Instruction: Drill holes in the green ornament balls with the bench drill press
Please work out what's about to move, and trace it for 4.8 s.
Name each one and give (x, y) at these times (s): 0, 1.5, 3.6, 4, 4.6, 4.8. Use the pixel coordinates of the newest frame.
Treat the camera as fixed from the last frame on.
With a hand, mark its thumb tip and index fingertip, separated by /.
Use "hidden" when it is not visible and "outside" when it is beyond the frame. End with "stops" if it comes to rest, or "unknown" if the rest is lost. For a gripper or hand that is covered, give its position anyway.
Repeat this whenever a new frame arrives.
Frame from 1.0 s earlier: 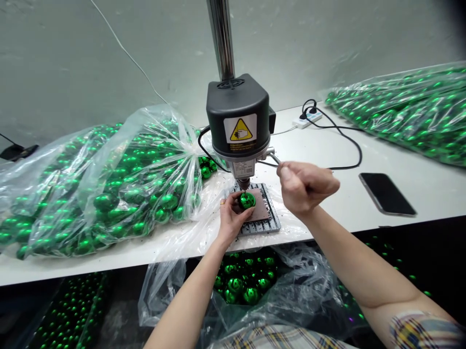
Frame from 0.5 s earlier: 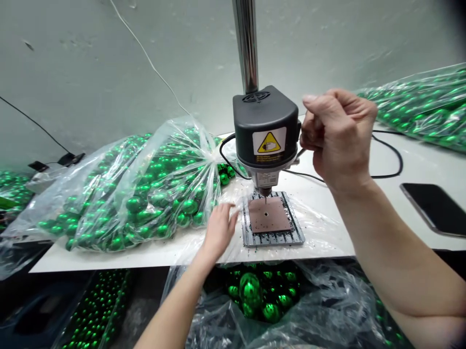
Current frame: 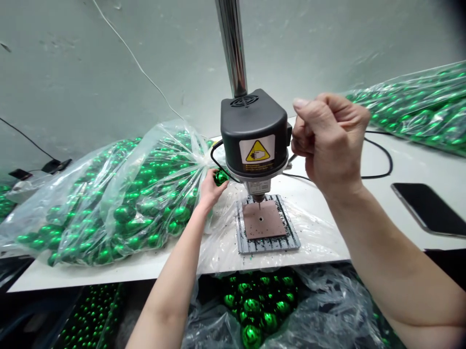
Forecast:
green ornament ball: (221, 177) (261, 216) hidden hidden hidden hidden
green ornament ball: hidden hidden hidden (221, 177) (231, 216) (235, 220)
left hand: (228, 182)/(220, 172) (268, 221)/(260, 204) (223, 195)/(229, 191) (227, 187)/(223, 172) (228, 216)/(228, 209) (231, 218)/(225, 211)
right hand: (292, 104)/(313, 141) (295, 96)/(323, 134) (292, 108)/(311, 146) (294, 106)/(311, 145) (299, 107)/(314, 142) (298, 107)/(317, 143)

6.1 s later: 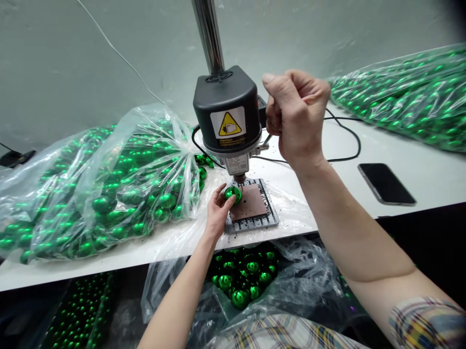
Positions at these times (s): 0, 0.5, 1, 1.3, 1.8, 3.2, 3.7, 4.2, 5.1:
drill press feed lever: (269, 138) (268, 137) (266, 145) (266, 150) (268, 158) (265, 136) (267, 136) (266, 137) (268, 152)
green ornament ball: (233, 195) (243, 198) (244, 198) (244, 199) (245, 199) hidden hidden hidden hidden
green ornament ball: hidden hidden hidden hidden hidden (223, 190) (238, 196) (244, 198) (245, 197)
left hand: (235, 195)/(226, 184) (249, 203)/(240, 188) (250, 205)/(240, 188) (251, 205)/(241, 189) (250, 205)/(241, 189) (218, 186)/(222, 186) (244, 204)/(235, 189) (249, 203)/(242, 190) (251, 203)/(241, 190)
right hand: (257, 61)/(283, 116) (262, 73)/(288, 114) (268, 113)/(290, 150) (274, 142)/(297, 170) (273, 169)/(299, 191) (263, 64)/(282, 113) (266, 62)/(282, 110) (265, 67)/(283, 109) (276, 156)/(298, 180)

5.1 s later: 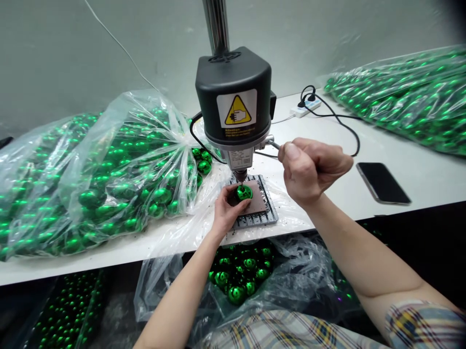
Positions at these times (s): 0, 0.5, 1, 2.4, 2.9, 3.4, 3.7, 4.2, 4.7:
drill press feed lever: (277, 146) (278, 150) (274, 128) (278, 128) (281, 127) (282, 126) (281, 127) (276, 130) (278, 129)
green ornament ball: (244, 194) (244, 195) (232, 289) hidden hidden hidden hidden hidden hidden
green ornament ball: hidden hidden hidden (254, 176) (256, 189) (258, 205) (259, 216) (221, 204) (229, 191)
left hand: (251, 200)/(240, 187) (250, 199)/(240, 187) (218, 217)/(218, 211) (211, 201)/(208, 203) unknown
right hand: (287, 150)/(307, 177) (285, 154)/(304, 182) (274, 62)/(295, 101) (277, 37)/(292, 96) (278, 30)/(298, 93) (293, 28)/(294, 95) (291, 29)/(294, 95) (281, 37)/(295, 101) (275, 41)/(297, 100)

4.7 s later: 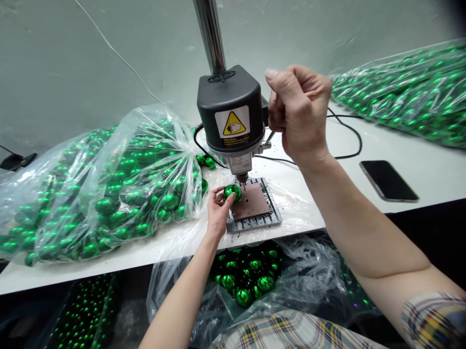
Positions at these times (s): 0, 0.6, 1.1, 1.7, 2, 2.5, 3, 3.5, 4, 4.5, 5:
drill press feed lever: (271, 136) (271, 134) (269, 135) (271, 148) (273, 156) (269, 136) stops
green ornament ball: (232, 194) (245, 195) (246, 196) (247, 197) (247, 198) (238, 201) (220, 223) (226, 236) (224, 242) (231, 237) (246, 240)
left hand: (235, 194)/(224, 189) (249, 201)/(239, 188) (253, 201)/(243, 189) (254, 202)/(243, 189) (254, 202)/(243, 189) (247, 204)/(235, 193) (232, 229)/(212, 218) (235, 249)/(239, 251) (234, 251)/(223, 267) (241, 245)/(224, 257) (255, 249)/(235, 237)
right hand: (261, 66)/(286, 110) (264, 55)/(287, 109) (262, 62)/(288, 107) (278, 138)/(299, 167) (275, 172)/(299, 190) (264, 84)/(284, 104) (269, 89)/(279, 103) (270, 88)/(281, 106) (268, 87)/(282, 107) (267, 80)/(283, 108) (263, 66)/(282, 107)

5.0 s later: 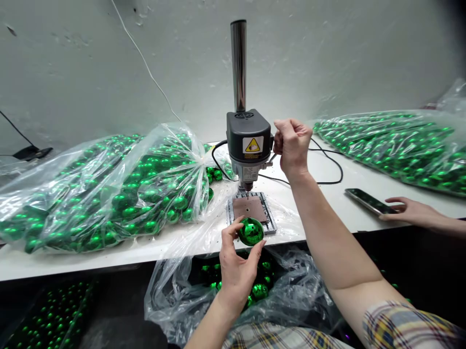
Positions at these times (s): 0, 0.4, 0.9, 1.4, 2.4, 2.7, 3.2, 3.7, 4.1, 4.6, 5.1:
green ornament ball: (209, 194) (209, 194) (209, 194) (209, 194) (209, 194) (209, 194) (209, 194) (210, 190) (212, 186) (279, 264) (271, 270)
left hand: (257, 240)/(242, 228) (259, 242)/(244, 230) (262, 247)/(258, 238) (266, 248)/(248, 251) (260, 246)/(240, 249) (254, 244)/(234, 248) (229, 261)/(228, 248) (208, 195)/(213, 194) (212, 191)/(213, 185) (264, 259)/(266, 243) (271, 284)/(278, 276)

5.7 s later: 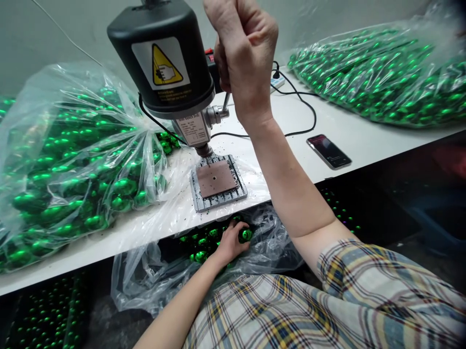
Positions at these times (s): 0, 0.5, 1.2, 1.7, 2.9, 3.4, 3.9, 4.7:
drill press feed lever: (226, 100) (225, 99) (221, 97) (219, 95) (215, 97) (213, 111) (213, 109) (213, 107)
green ornament ball: (245, 235) (217, 221) (185, 203) (192, 180) (209, 175) stops
left hand: (247, 244)/(249, 229) (210, 211)/(220, 208) (173, 191)/(189, 190) (199, 179)/(191, 175) (220, 181)/(208, 168) stops
right hand: outside/(237, 42) outside/(231, 53) outside/(230, 65) outside/(230, 63) outside/(231, 62) (214, 73)/(246, 123) unknown

